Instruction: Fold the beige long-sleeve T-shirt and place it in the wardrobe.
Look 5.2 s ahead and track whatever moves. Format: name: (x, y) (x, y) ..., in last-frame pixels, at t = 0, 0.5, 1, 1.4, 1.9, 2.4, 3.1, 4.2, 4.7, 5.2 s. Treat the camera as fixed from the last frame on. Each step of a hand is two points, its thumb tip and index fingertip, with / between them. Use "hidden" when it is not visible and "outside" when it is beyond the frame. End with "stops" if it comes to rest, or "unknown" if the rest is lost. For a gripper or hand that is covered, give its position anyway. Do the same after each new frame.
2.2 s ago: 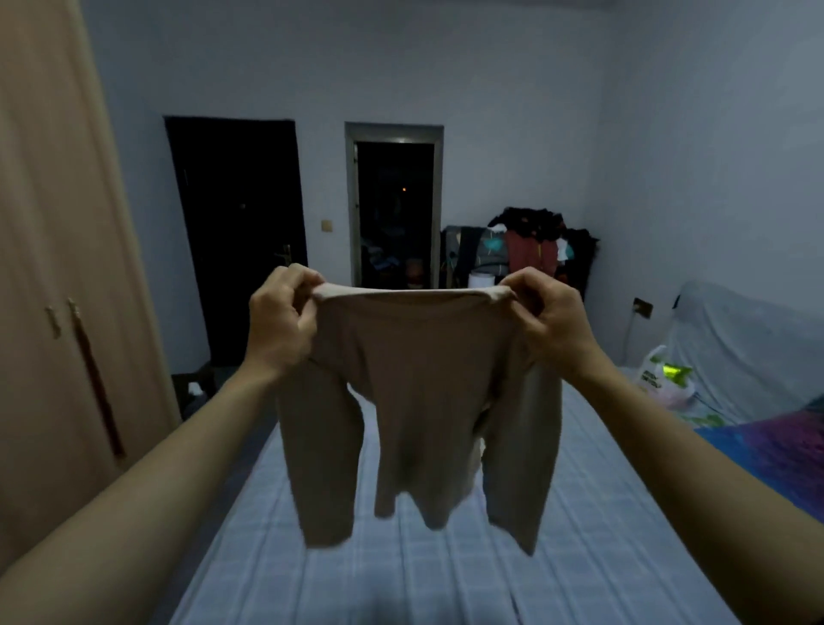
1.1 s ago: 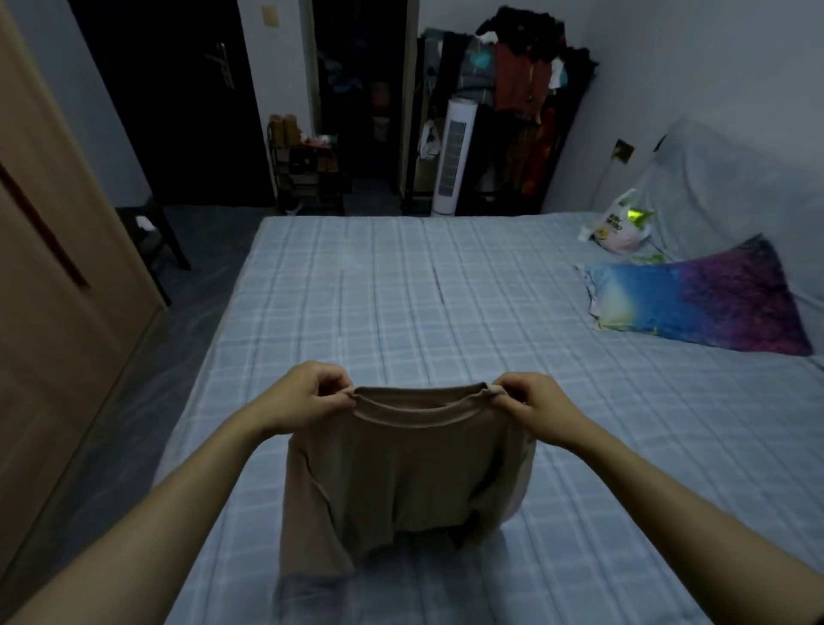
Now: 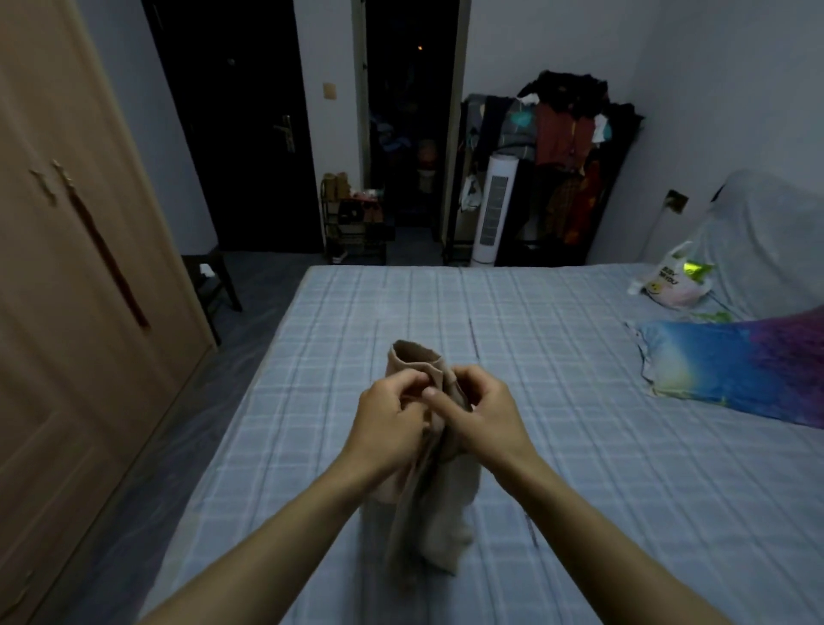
beige long-sleeve T-shirt: (431, 483) (432, 500) (438, 507) (424, 500) (415, 481) (405, 463) (432, 444) (343, 454) (391, 453) (428, 439)
left hand: (427, 400)/(449, 386) (427, 416)/(435, 360) (451, 393)/(464, 385) (445, 372)/(452, 369) (423, 326)/(425, 326) (426, 323)/(431, 323) (398, 295)/(408, 290) (318, 304)/(324, 295) (314, 359)/(321, 361) (369, 354)/(365, 357)
right hand: (427, 392)/(435, 385) (457, 396)/(449, 396) (466, 439)/(466, 391) (477, 455)/(475, 437) (467, 436)/(490, 388) (463, 440)/(478, 405) (516, 360)/(511, 364) (418, 487)/(409, 481) (538, 432)/(529, 429) (523, 414)/(525, 413)

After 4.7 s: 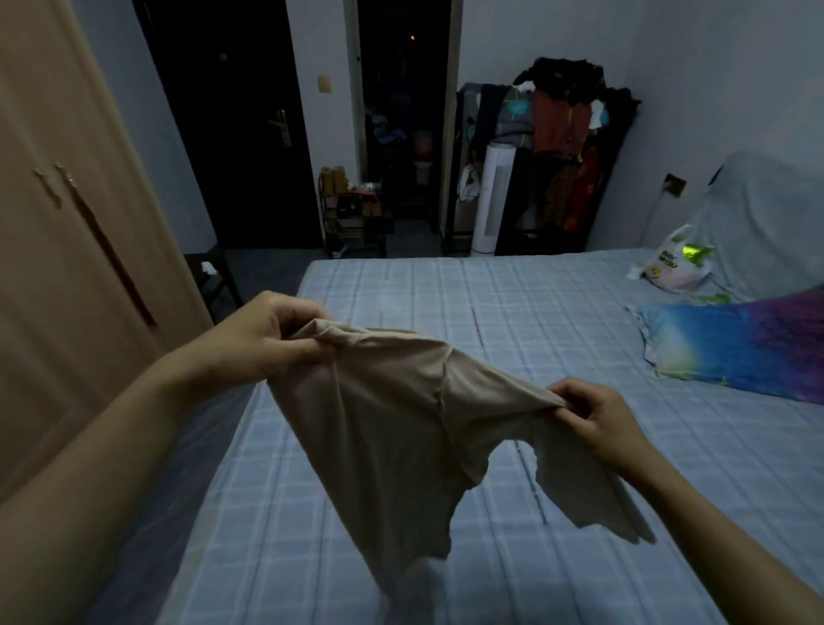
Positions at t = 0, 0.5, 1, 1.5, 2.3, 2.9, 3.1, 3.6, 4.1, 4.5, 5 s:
beige long-sleeve T-shirt: (412, 432) (441, 421) (446, 250) (448, 436) (427, 619) (428, 620) (428, 615) (427, 594) (428, 546) (425, 530) (432, 541)
left hand: (338, 343)/(344, 345) (382, 342)/(378, 344) (378, 209)/(388, 203) (399, 448)/(403, 447) outside outside/(415, 622) outside (426, 561)/(420, 533) (422, 488)/(421, 474) (411, 450)/(407, 446) (440, 482)/(439, 470)
right hand: (549, 410)/(541, 406) (532, 396)/(534, 394) (530, 246)/(528, 244) (534, 446)/(532, 444) outside outside/(453, 615) outside (435, 570)/(445, 541) (444, 504)/(453, 481) (451, 465)/(458, 461) (472, 490)/(476, 478)

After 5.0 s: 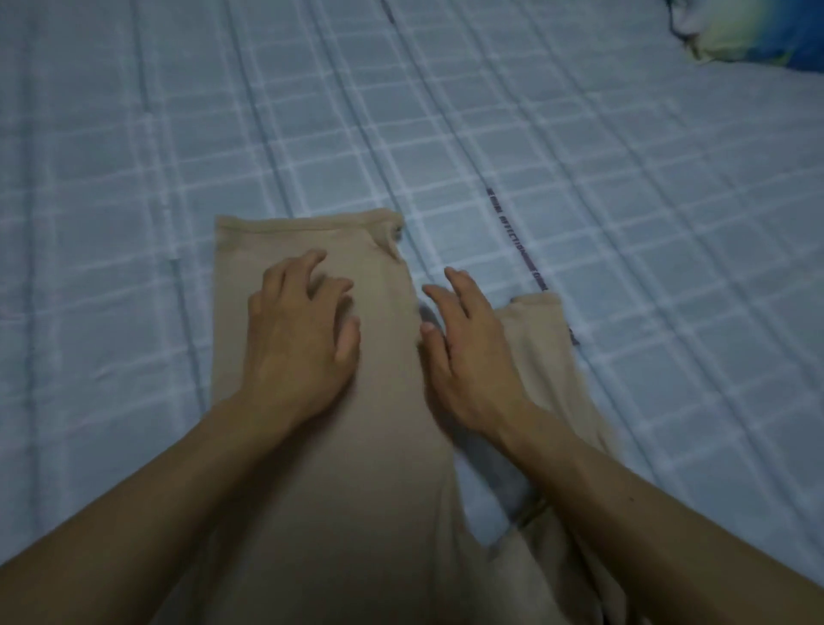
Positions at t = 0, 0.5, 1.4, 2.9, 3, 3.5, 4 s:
beige long-sleeve T-shirt: (354, 451) (361, 405) (609, 519) (460, 411) (442, 393) (427, 350) (472, 374)
left hand: (349, 319)/(340, 291) (539, 358)/(518, 345) (787, 159)/outside (687, 300)/(688, 282) (678, 334)/(678, 300) (676, 297)/(652, 274) (740, 283)/(735, 280)
right hand: (430, 321)/(432, 291) (586, 347)/(565, 340) (800, 271)/(776, 207) (694, 304)/(701, 300) (690, 318)/(703, 324) (719, 279)/(719, 293) (721, 268)/(723, 279)

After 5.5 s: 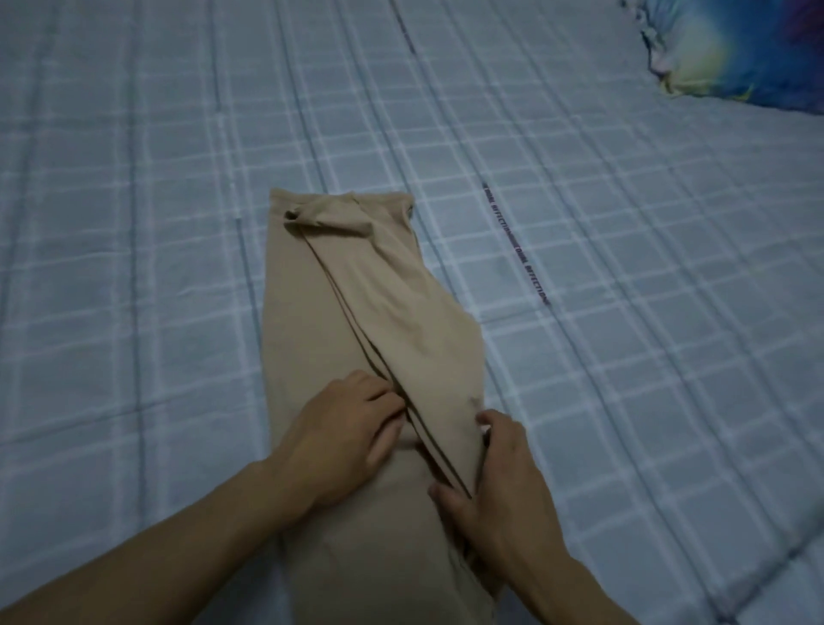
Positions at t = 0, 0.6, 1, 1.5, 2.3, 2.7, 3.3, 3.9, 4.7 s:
beige long-sleeve T-shirt: (380, 374) (408, 463) (408, 472) (391, 468) (387, 483) (395, 488) (382, 388) (354, 313) (344, 300)
left hand: (401, 420)/(400, 414) (397, 429)/(392, 416) (392, 469)/(379, 411) (360, 571)/(375, 527) outside outside (317, 341)/(308, 351) (271, 207)/(244, 191) (345, 413)/(338, 363)
right hand: (429, 488)/(473, 415) (510, 608)/(501, 516) (473, 483)/(472, 432) (429, 503)/(424, 444) outside outside (456, 366)/(465, 357) (382, 199)/(398, 183) (405, 402)/(402, 328)

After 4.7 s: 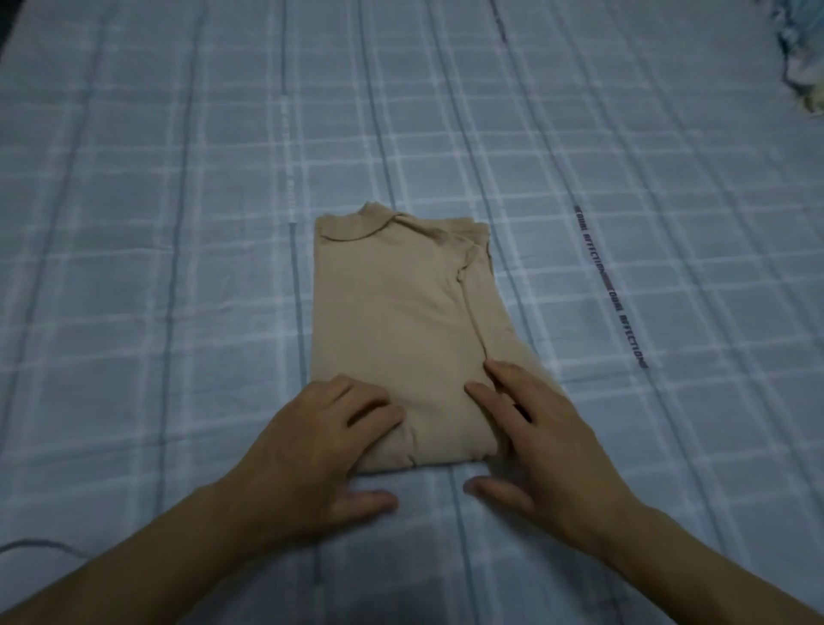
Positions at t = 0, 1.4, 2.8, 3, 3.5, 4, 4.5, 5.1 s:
beige long-sleeve T-shirt: (406, 341) (420, 605) (418, 520) (421, 505) (420, 464) hidden hidden hidden
left hand: (396, 486)/(391, 417) (318, 540)/(325, 521) (398, 553)/(395, 496) outside/(389, 528) (318, 604)/(357, 523) unknown
right hand: (466, 480)/(471, 385) (522, 541)/(509, 467) (446, 538)/(433, 476) (433, 621)/(437, 514) (498, 529)/(470, 445) unknown

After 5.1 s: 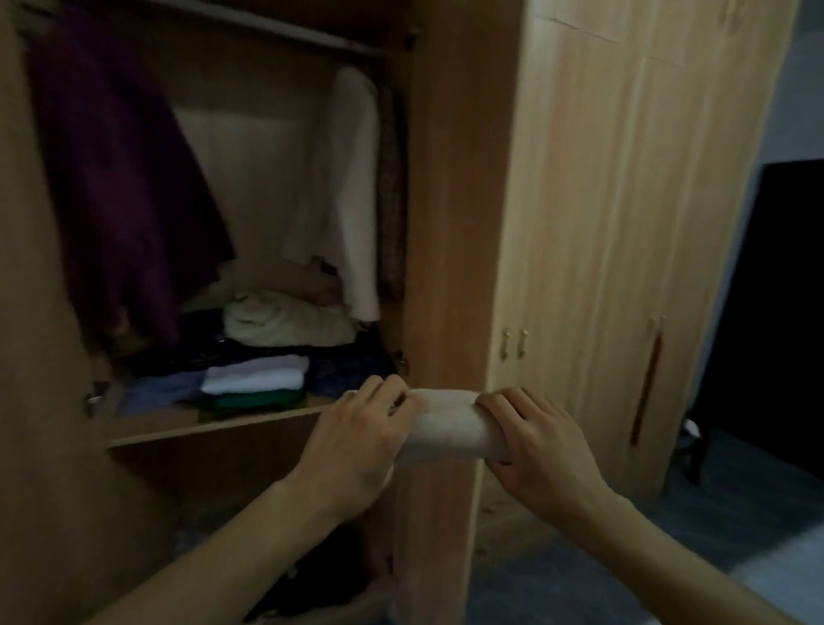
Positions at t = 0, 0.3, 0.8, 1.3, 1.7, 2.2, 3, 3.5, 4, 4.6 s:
beige long-sleeve T-shirt: (447, 425) (268, 416) (242, 381) (276, 339) (255, 319) (266, 357) (262, 354) (269, 358) stops
left hand: (386, 459)/(415, 415) (199, 460)/(218, 413) (198, 421)/(211, 376) (237, 357)/(254, 335) (224, 315)/(234, 311) (240, 371)/(253, 370) (250, 366)/(255, 375) (256, 344)/(253, 340) (280, 361)/(270, 345) (262, 361)/(255, 347)
right hand: (484, 459)/(480, 412) (309, 439)/(296, 392) (276, 394)/(265, 359) (301, 352)/(295, 326) (281, 325)/(273, 308) (293, 377)/(282, 363) (275, 369)/(277, 354) (278, 345)/(284, 328) (299, 371)/(302, 351) (306, 371)/(315, 346)

